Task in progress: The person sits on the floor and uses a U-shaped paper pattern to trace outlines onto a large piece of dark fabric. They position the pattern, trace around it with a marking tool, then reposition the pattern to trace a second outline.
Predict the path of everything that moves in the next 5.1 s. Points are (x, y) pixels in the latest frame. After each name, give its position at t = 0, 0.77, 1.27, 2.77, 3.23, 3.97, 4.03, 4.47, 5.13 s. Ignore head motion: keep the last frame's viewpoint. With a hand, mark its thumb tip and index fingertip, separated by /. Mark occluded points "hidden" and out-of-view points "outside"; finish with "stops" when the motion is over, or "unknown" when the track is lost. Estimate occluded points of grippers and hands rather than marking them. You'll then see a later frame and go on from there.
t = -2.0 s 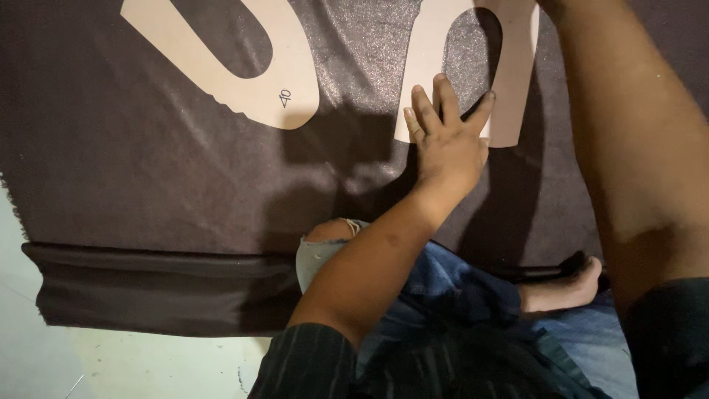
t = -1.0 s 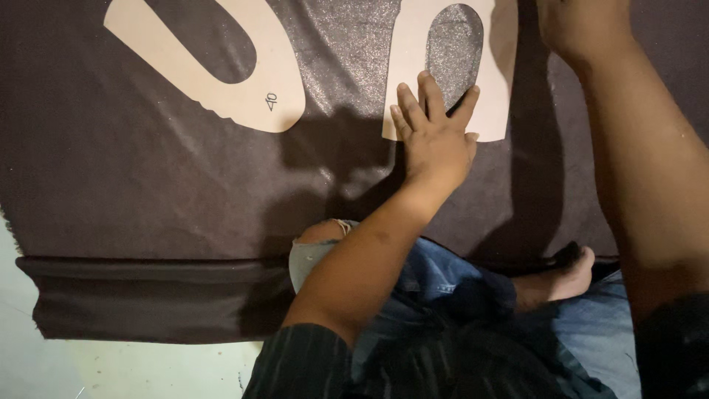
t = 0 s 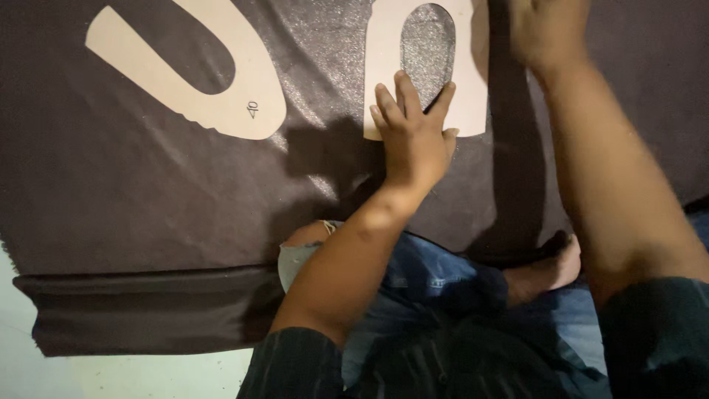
pale U-shaped paper pattern: (384, 35) (389, 41) (388, 42) (389, 43) (388, 44) (393, 34) (390, 37) (393, 30) (406, 36)
thin yellowish marking tool: (502, 72) (502, 118) hidden (475, 139) (469, 140) (514, 146) (518, 148) (547, 147) (547, 147)
left hand: (452, 132)/(452, 86) (454, 133)/(453, 87) (454, 134)/(452, 87) (445, 130)/(441, 85) (444, 133)/(439, 84) (436, 134)/(426, 86) (431, 139)/(421, 94) (426, 128)/(416, 82) (447, 117)/(433, 70)
right hand: (521, 1)/(514, 9) (509, 110)/(512, 111) unknown

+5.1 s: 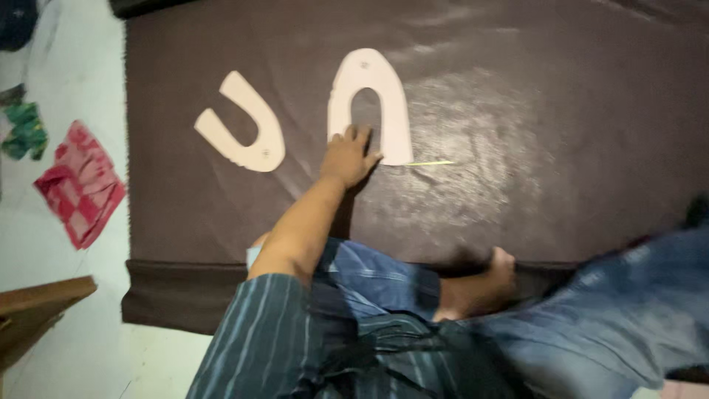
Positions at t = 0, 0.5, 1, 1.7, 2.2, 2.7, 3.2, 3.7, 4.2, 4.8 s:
pale U-shaped paper pattern: (341, 107) (350, 113) (353, 110) (358, 113) stops
thin yellowish marking tool: (431, 163) (431, 163) (431, 163) (426, 180) (425, 167) (413, 113) (393, 130) (391, 147) (390, 147) (397, 119)
left hand: (379, 157)/(367, 127) (414, 209)/(388, 163) (392, 157)/(377, 138) (364, 149)/(357, 135) (367, 147)/(360, 130) (366, 148)/(358, 126) stops
right hand: (537, 188)/(551, 180) (182, 239)/(187, 219) (532, 76)/(561, 45) (460, 198)/(455, 188) (445, 199)/(450, 175) (422, 123)/(420, 120) (413, 142)/(413, 140) (410, 159)/(410, 155) (412, 163)/(413, 162) (414, 130)/(418, 130)

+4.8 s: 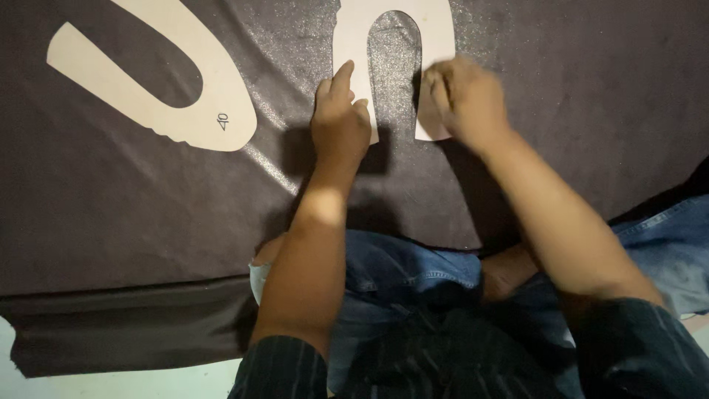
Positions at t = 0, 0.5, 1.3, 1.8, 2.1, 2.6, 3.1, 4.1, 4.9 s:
thin yellowish marking tool: (430, 72) (437, 47) (392, 6) (387, 12) (381, 104) (384, 108) (378, 18) (435, 136) (383, 22)
right hand: (432, 79)/(435, 77) (444, 48)/(442, 46) (400, 5)/(395, 5) (385, 20)/(384, 18) (385, 113)/(381, 106) (390, 117)/(388, 112) (387, 12)/(388, 16) (433, 135)/(431, 131) (394, 13)/(403, 23)

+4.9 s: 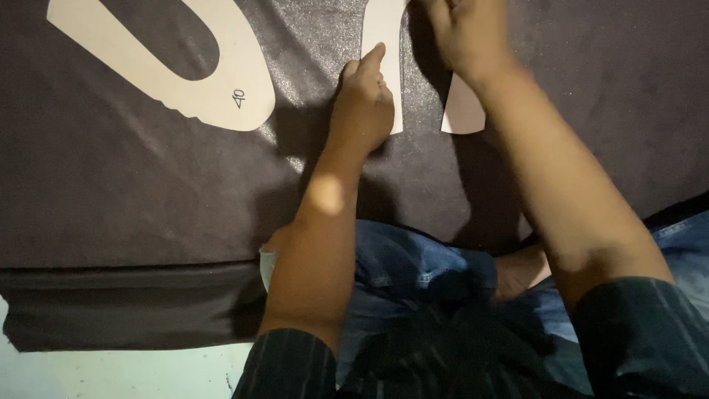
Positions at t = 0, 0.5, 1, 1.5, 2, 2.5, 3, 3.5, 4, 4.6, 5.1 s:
thin yellowish marking tool: (419, 2) (419, 124) (420, 134) (403, 135) (392, 136) (378, 136) (399, 137) (410, 134) (413, 94) (417, 79) (369, 98)
left hand: (375, 82)/(379, 43) (383, 73)/(382, 47) (388, 59)/(376, 55) (390, 52)/(383, 55) (389, 45)/(387, 54) (390, 43)/(388, 56) (391, 47)/(385, 53) (387, 53)/(376, 59) (388, 46)/(380, 54) (447, 126)/(423, 84) (456, 143)/(424, 106)
right hand: outside/(437, 4) (422, 129)/(417, 124) (424, 137)/(422, 131) (410, 139)/(401, 134) (400, 141)/(390, 134) (389, 143)/(383, 135) (404, 141)/(401, 137) (416, 140)/(412, 134) (413, 97)/(412, 90) (415, 85)/(407, 82) (372, 103)/(369, 105)

